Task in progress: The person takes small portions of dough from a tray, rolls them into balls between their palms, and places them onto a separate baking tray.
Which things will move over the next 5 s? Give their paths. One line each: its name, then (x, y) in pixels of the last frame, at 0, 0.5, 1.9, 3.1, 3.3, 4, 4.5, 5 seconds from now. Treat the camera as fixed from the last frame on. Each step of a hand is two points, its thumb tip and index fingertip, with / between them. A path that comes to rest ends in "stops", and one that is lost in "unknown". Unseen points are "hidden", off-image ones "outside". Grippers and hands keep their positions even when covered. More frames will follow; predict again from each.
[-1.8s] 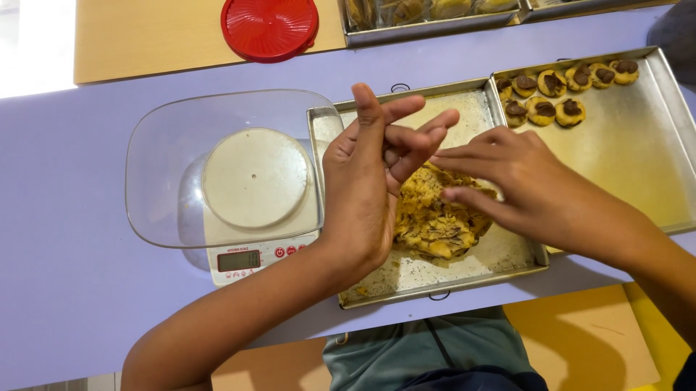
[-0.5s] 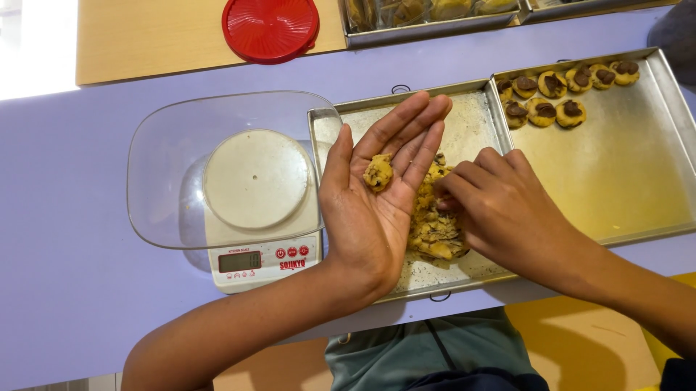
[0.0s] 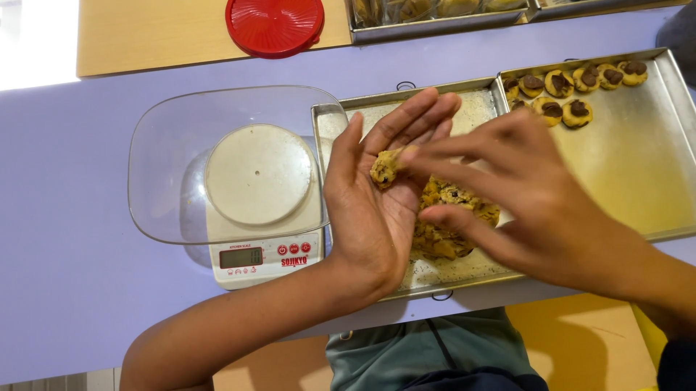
small ball of cookie dough: (386, 168) hidden (380, 162) (390, 166) (373, 174) (382, 186) (377, 167) (394, 165)
left hand: (357, 115)/(430, 95) (373, 92)/(423, 104) (343, 109)/(420, 91) (352, 102)/(427, 89) (344, 112)/(414, 98) (341, 104)/(431, 92) (365, 100)/(420, 87) (398, 103)/(419, 84)
right hand: (429, 219)/(417, 155) (528, 150)/(496, 148) (446, 201)/(435, 210) (396, 189)/(390, 119) (379, 203)/(373, 132) (405, 184)/(377, 165) (389, 180)/(362, 145) (394, 192)/(380, 116)

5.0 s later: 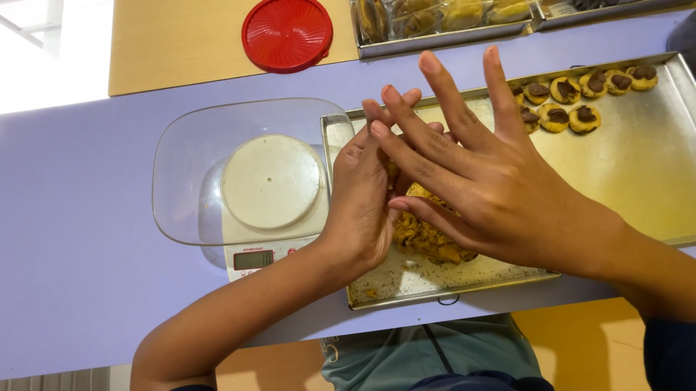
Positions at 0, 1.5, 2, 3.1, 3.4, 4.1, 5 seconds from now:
small ball of cookie dough: (391, 169) (381, 198) hidden hidden hidden (388, 169) (384, 170)
left hand: (394, 112)/(416, 94) (367, 139)/(423, 125) (356, 144)/(424, 118) (359, 137)/(426, 107) (364, 140)/(417, 108) (358, 130)/(416, 102) (369, 132)/(426, 110)
right hand: (391, 195)/(376, 124) (388, 205)/(379, 179) (415, 308)/(365, 207) (425, 325)/(360, 202) (424, 298)/(361, 171) (462, 301)/(381, 187) (444, 282)/(380, 175)

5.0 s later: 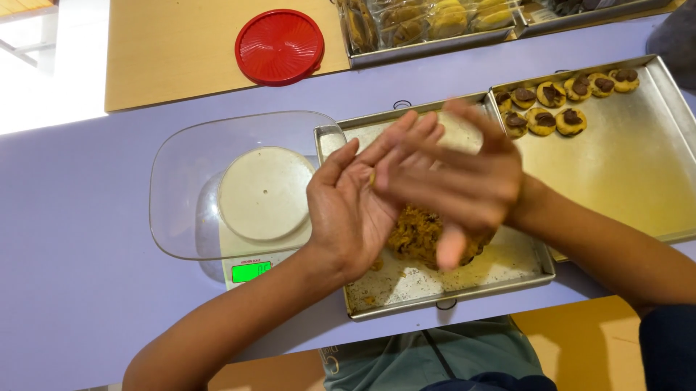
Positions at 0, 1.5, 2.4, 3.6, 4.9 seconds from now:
right hand: (440, 288)/(372, 184) (456, 282)/(376, 180) (448, 266)/(374, 177) (425, 261)/(360, 168) (405, 300)/(353, 199)

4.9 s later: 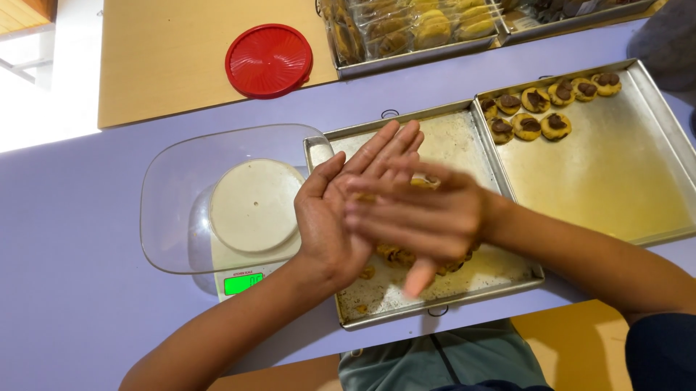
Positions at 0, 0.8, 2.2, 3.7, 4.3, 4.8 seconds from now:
small ball of cookie dough: (367, 197) hidden (352, 181) (368, 194) (356, 212) hidden
left hand: (346, 158)/(398, 126) (340, 152)/(397, 122) (355, 158)/(401, 143) (341, 151)/(384, 138) (330, 148)/(400, 121) (295, 230)/(301, 112)
right hand: (397, 305)/(345, 206) (392, 290)/(340, 201) (413, 258)/(348, 174) (450, 224)/(364, 155) (347, 269)/(290, 114) (327, 311)/(266, 157)

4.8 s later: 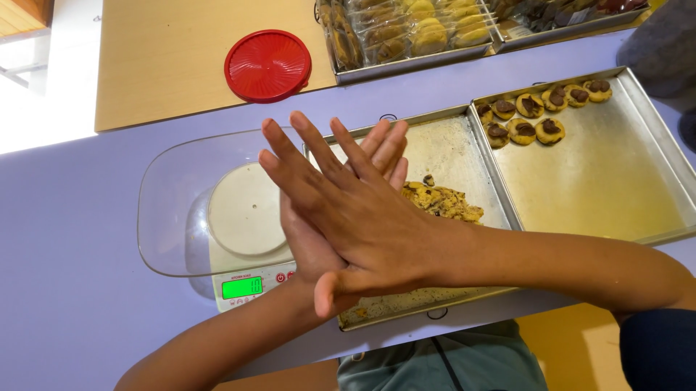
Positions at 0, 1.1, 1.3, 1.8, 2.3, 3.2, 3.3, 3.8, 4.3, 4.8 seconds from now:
small ball of cookie dough: hidden (325, 198) (320, 194) hidden hidden hidden hidden (251, 205) (254, 208) (243, 194)
left hand: (294, 227)/(299, 113) (252, 124)/(338, 81) (219, 121)/(310, 71) (5, 137)/(76, 46) (6, 137)/(82, 56) (16, 134)/(83, 72) (15, 136)/(83, 73) (12, 134)/(82, 79) (16, 134)/(85, 77) (5, 151)/(43, 74)
right hand: (325, 306)/(265, 156) (318, 216)/(304, 170) (304, 211)/(311, 180) (240, 189)/(243, 185) (255, 189)/(257, 195) (252, 204)/(268, 191) (247, 214)/(262, 196) (247, 216)/(259, 203) (248, 204)/(259, 204) (247, 221)/(237, 191)

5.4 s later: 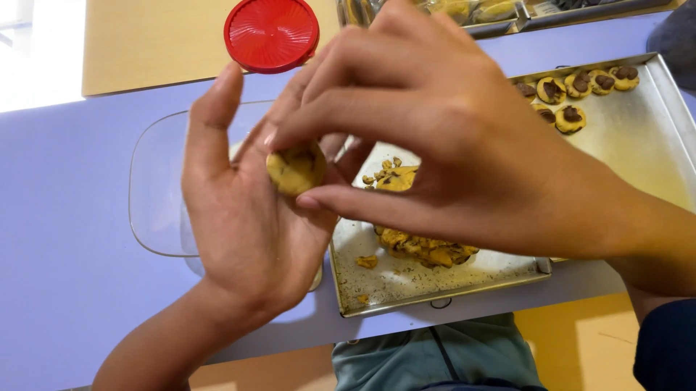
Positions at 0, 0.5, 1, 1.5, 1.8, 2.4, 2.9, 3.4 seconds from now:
small ball of cookie dough: (296, 167) (308, 170) (327, 191) hidden hidden hidden (373, 197) (604, 77)
left hand: (228, 69)/(350, 34) (252, 81)/(357, 77) (250, 119)/(329, 91) (263, 125)/(359, 64) (271, 159)/(313, 78) (275, 198)/(284, 111) (241, 149)/(349, 80) (242, 127)/(352, 60)
right hand: (287, 204)/(273, 152) (298, 200)/(282, 135) (271, 243)/(209, 86) (253, 285)/(220, 79) (270, 315)/(292, 161) (315, 219)/(296, 163) (381, 200)/(374, 172) (608, 67)/(605, 55)

